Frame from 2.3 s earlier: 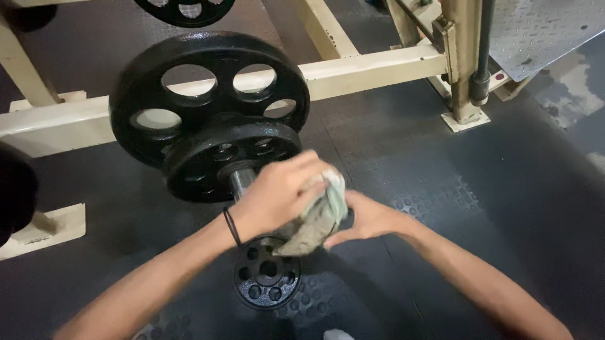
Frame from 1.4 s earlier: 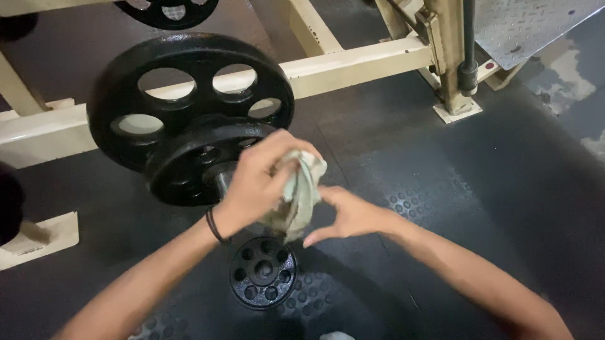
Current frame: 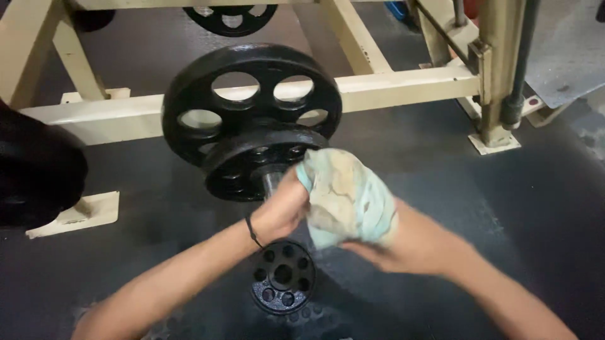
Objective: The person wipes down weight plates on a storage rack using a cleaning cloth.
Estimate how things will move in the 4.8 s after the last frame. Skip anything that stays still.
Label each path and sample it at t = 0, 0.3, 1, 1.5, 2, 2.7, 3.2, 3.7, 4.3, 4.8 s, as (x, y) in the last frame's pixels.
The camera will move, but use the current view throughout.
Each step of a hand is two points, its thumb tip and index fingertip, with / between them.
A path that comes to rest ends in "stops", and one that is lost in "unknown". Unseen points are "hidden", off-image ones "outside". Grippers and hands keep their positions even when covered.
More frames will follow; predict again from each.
pale green patterned cleaning cloth: (346, 198) (330, 195) (346, 186) (305, 142) (303, 143) (314, 147) (315, 148) (316, 147) (320, 152) (328, 146)
medium black weight plate with holes: (266, 167) (266, 167) (266, 167) (273, 161) (276, 161) (276, 160) (275, 161) (271, 161) (272, 163) (277, 163)
left hand: (325, 170)/(339, 170) (319, 175)/(325, 154) (337, 180)/(339, 120) (296, 149)/(280, 128) (288, 146)/(277, 127) (286, 143)/(275, 127) (284, 144)/(272, 129) (278, 141)/(267, 126) stops
right hand: (343, 251)/(323, 216) (335, 236)/(322, 217) (332, 188)/(332, 164) (288, 146)/(305, 117) (288, 156)/(299, 123) (311, 164)/(315, 123) (305, 170)/(296, 147) (301, 175)/(337, 128) (307, 161)/(308, 147) (330, 155)/(323, 133)

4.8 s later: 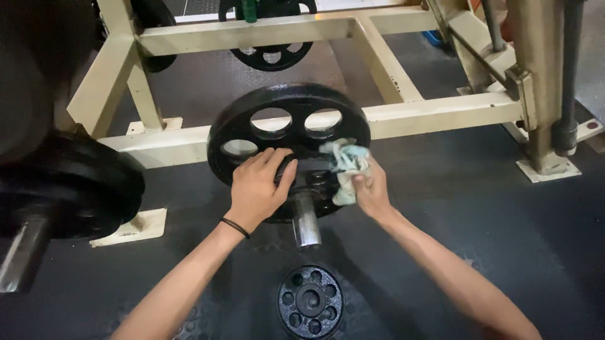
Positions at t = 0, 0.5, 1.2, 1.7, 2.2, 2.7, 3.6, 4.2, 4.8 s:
pale green patterned cleaning cloth: (348, 168) (321, 174) (316, 190) (317, 188) (329, 181) (344, 133) (328, 168) (346, 175) (332, 176)
left hand: (295, 164)/(290, 154) (286, 162)/(283, 155) (284, 164)/(281, 155) (281, 163)/(277, 156) (281, 164)/(280, 155) (284, 164)/(280, 156) (284, 164)/(279, 155) (283, 162)/(279, 154) (255, 170)/(258, 164)
right hand: (349, 177)/(345, 156) (306, 215)/(312, 178) (308, 243)/(316, 191) (286, 225)/(295, 169) (321, 202)/(291, 174) (334, 209)/(342, 142) (315, 188)/(320, 159) (329, 188)/(339, 166) (337, 197)/(330, 149)

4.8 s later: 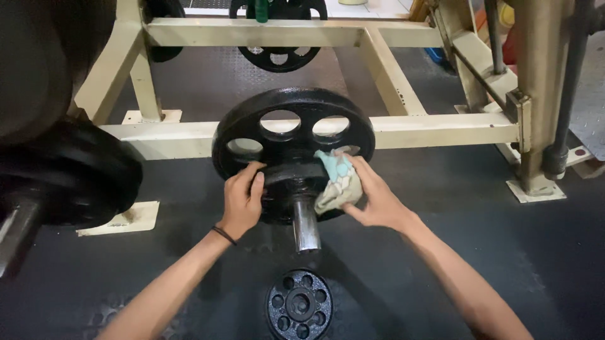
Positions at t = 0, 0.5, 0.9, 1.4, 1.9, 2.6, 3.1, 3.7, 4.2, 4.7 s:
pale green patterned cleaning cloth: (337, 182) (334, 177) (329, 181) (346, 180) (326, 177) (340, 182) (353, 186) (316, 179) (327, 178) (332, 177)
left hand: (261, 171)/(264, 164) (307, 170)/(295, 161) (285, 174)/(277, 170) (271, 169)/(267, 169) (312, 169)/(298, 159) (309, 168)/(297, 166) (303, 166)/(287, 167) (262, 171)/(262, 173) (299, 170)/(293, 160) (300, 170)/(289, 162)
right hand: (341, 204)/(338, 156) (336, 188)/(332, 158) (332, 197)/(318, 163) (333, 188)/(347, 164) (323, 197)/(331, 155) (335, 188)/(338, 166) (348, 200)/(346, 188) (316, 198)/(320, 154) (325, 191)/(327, 165) (334, 194)/(330, 160)

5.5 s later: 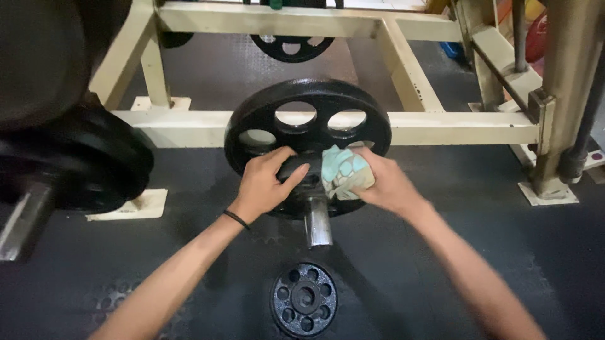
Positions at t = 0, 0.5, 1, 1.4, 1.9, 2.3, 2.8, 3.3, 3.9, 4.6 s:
pale green patterned cleaning cloth: (344, 173) (312, 172) (320, 173) (336, 141) (311, 173) (329, 152) (327, 164) (330, 149) (399, 146) (340, 164)
left hand: (307, 169)/(296, 160) (285, 155)/(280, 156) (303, 157)/(305, 154) (297, 156)/(301, 144) (296, 161)/(294, 163) (297, 160)/(296, 163) (296, 159)/(296, 157) (288, 156)/(291, 158) (287, 154)/(288, 159) (291, 156)/(287, 165)
right hand: (349, 185)/(348, 152) (315, 190)/(321, 164) (321, 191)/(313, 160) (354, 146)/(343, 136) (318, 196)/(308, 149) (335, 176)/(322, 161) (324, 193)/(321, 146) (333, 171)/(330, 143) (484, 79)/(410, 76) (321, 184)/(336, 150)

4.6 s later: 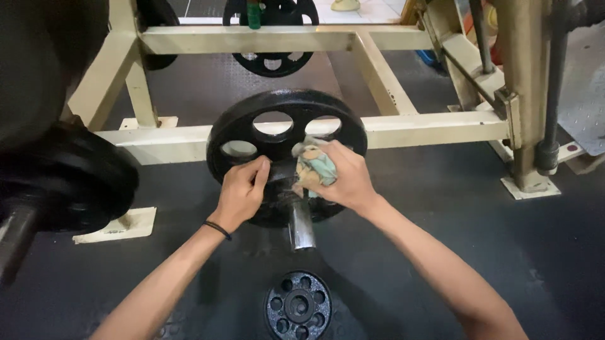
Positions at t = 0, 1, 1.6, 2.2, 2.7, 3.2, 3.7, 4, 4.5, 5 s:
pale green patterned cleaning cloth: (315, 167) (337, 171) (327, 195) (305, 203) (317, 187) (302, 183) (304, 192) (307, 197) (291, 195) (287, 197)
left hand: (268, 162)/(265, 172) (265, 164)/(265, 169) (298, 167)/(292, 164) (289, 166)/(285, 164) (263, 170)/(261, 172) (290, 177)/(285, 164) (292, 184)/(281, 164) (290, 188)/(279, 166) (280, 189)/(276, 166) (273, 176)/(268, 167)
right hand: (298, 187)/(310, 153) (327, 184)/(333, 156) (317, 223)/(326, 206) (318, 202)/(297, 166) (323, 191)/(313, 143) (310, 192)/(302, 155) (313, 218)/(301, 190) (312, 209)/(307, 202) (304, 203)/(297, 182) (308, 205)/(298, 191)

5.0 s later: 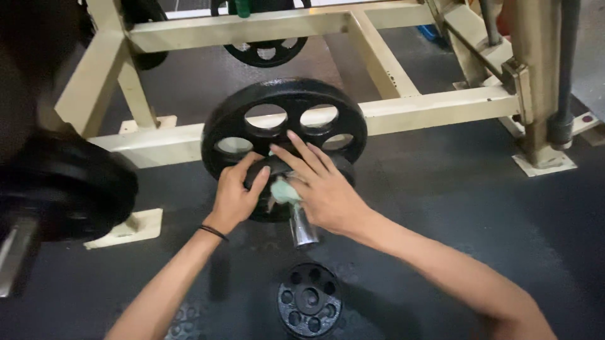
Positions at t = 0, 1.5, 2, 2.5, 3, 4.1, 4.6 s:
pale green patterned cleaning cloth: (284, 191) (294, 162) (300, 162) (316, 164) (327, 160) (303, 163) (319, 166)
left hand: (269, 170)/(264, 161) (264, 171)/(260, 168) (265, 165)/(259, 156) (286, 169)/(277, 157) (281, 165)/(272, 155) (270, 170)/(263, 159) (269, 177)/(263, 160)
right hand: (305, 197)/(295, 184) (294, 191)/(291, 152) (299, 183)/(301, 146) (326, 178)/(315, 150) (334, 173)/(337, 146) (313, 173)/(315, 140) (320, 182)/(339, 148)

